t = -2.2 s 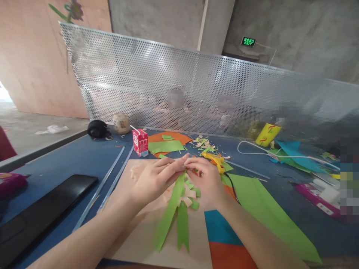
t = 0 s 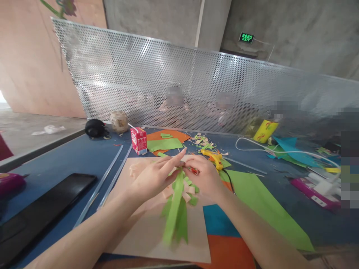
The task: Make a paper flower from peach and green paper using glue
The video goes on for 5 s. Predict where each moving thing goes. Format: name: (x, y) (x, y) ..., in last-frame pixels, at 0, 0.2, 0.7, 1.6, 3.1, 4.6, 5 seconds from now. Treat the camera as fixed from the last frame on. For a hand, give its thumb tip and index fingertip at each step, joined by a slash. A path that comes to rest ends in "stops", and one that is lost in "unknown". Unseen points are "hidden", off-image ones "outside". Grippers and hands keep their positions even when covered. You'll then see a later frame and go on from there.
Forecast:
green paper strip: (175, 203) (185, 201) (185, 207) (164, 212) (170, 208) (181, 165) (174, 161)
right hand: (185, 167)/(183, 169) (185, 167)/(182, 169) (185, 168)/(183, 169) (181, 177)/(181, 178) (184, 171)/(178, 168) (188, 169)/(188, 169) (183, 171)/(192, 178)

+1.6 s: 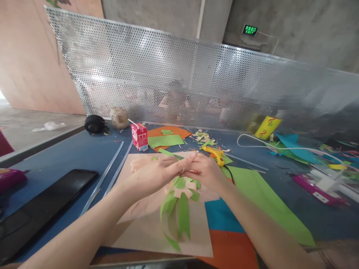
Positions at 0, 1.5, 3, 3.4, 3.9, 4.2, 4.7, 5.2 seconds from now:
green paper strip: (166, 208) (172, 204) (182, 160) (176, 157) (173, 155) stops
right hand: (183, 173)/(182, 174) (186, 167)/(180, 164) (190, 165)/(190, 165) (185, 167)/(194, 174) (184, 164)/(188, 175) (183, 164)/(186, 173) (185, 167)/(185, 173) (184, 164)/(189, 174)

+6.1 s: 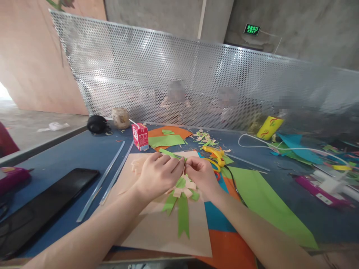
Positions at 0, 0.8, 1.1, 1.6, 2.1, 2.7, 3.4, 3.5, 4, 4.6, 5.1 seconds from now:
green paper strip: (172, 155) (160, 168) (158, 170) (164, 147) (156, 154) (149, 165) (149, 166) (149, 166) (149, 164) (152, 152) (154, 154)
red and yellow scissors: (201, 168) (193, 163) (194, 164) (195, 148) (188, 158) (186, 159) (186, 160) (186, 160) (191, 152) (188, 162) (186, 169)
left hand: (182, 164)/(181, 166) (169, 151)/(169, 153) (170, 152)/(170, 153) (159, 150)/(171, 155) (157, 145)/(155, 143) (159, 145)/(150, 134) (160, 145)/(153, 134) (161, 145)/(153, 134) (163, 144)/(157, 135) (153, 134)/(154, 136) (157, 137)/(157, 137)
right hand: (186, 168)/(191, 173) (200, 166)/(204, 166) (200, 168)/(203, 163) (194, 156)/(198, 152) (188, 165)/(197, 153) (188, 167)/(194, 155) (187, 167)/(194, 157) (188, 166)/(195, 157) (189, 161)/(198, 161) (187, 168)/(191, 162) (186, 174)/(192, 173)

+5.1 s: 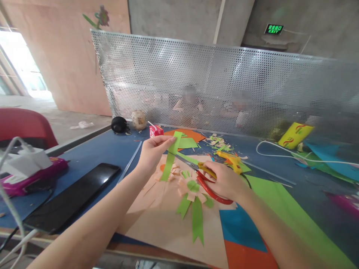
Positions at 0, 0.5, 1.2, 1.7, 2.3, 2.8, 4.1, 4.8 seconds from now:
green paper strip: (171, 155) (179, 149) (184, 141) (184, 142) (183, 143) (182, 143) (178, 151) (177, 153)
red and yellow scissors: (201, 172) (203, 165) (205, 163) (205, 163) (205, 163) (206, 163) (202, 169) (202, 169)
left hand: (175, 139)/(175, 139) (176, 140)/(178, 139) (176, 144)/(178, 142) (177, 144)/(180, 142) (179, 146)/(180, 143) stops
right hand: (201, 177)/(207, 177) (202, 171)/(208, 175) (204, 170)/(209, 174) (204, 170)/(208, 174) (204, 169)/(209, 174) (203, 170)/(211, 175) (201, 174)/(208, 177) (202, 173)/(205, 172)

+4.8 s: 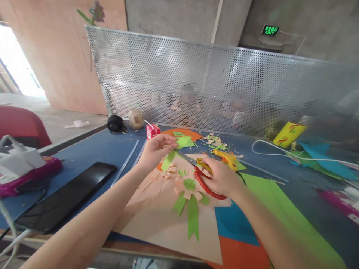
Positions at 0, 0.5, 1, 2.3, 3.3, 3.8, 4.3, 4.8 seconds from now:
green paper strip: (173, 152) (175, 151) (174, 151) (179, 154) (193, 168) (199, 170) (200, 176) (199, 181)
red and yellow scissors: (197, 167) (198, 166) (198, 168) (206, 168) (200, 172) stops
left hand: (177, 145)/(176, 141) (177, 144)/(174, 139) (177, 145)/(176, 140) (177, 158)/(176, 153) (191, 173)/(192, 168) (191, 176)/(183, 168) (190, 187)/(183, 168) (190, 189)/(185, 168)
right hand: (198, 172)/(201, 170) (198, 173)/(204, 174) (197, 172)/(205, 176) (207, 169)/(216, 174) (198, 165)/(197, 167) (201, 162)/(204, 168) (199, 165)/(202, 173) (198, 171)/(198, 177)

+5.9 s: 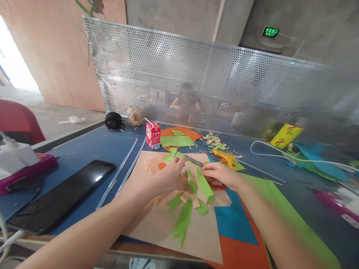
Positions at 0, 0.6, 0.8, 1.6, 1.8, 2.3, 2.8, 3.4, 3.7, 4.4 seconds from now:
green paper strip: (204, 182) (203, 183) (203, 184) (219, 150) (210, 155) (201, 162) (194, 158) (186, 153) (186, 156) (182, 154)
peach and green paper flower: (192, 187) (194, 190) (194, 190) (198, 177) (201, 183) (201, 189) (202, 181) (200, 172) (200, 173) (199, 168)
left hand: (191, 193)/(190, 162) (192, 192)/(188, 164) (191, 190)/(187, 165) (195, 176)/(196, 158) (200, 181)/(200, 159) (199, 187)/(197, 162) (199, 178)/(192, 155) (196, 162)/(187, 165) (197, 164)/(193, 161) (195, 159)/(188, 163)
right hand: (200, 171)/(203, 175) (199, 172)/(200, 175) (199, 173)/(200, 177) (220, 147)/(220, 148) (212, 152)/(213, 151) (203, 161)/(200, 161) (204, 159)/(200, 152) (201, 166)/(200, 159) (201, 166)/(202, 156) (200, 167)/(197, 162)

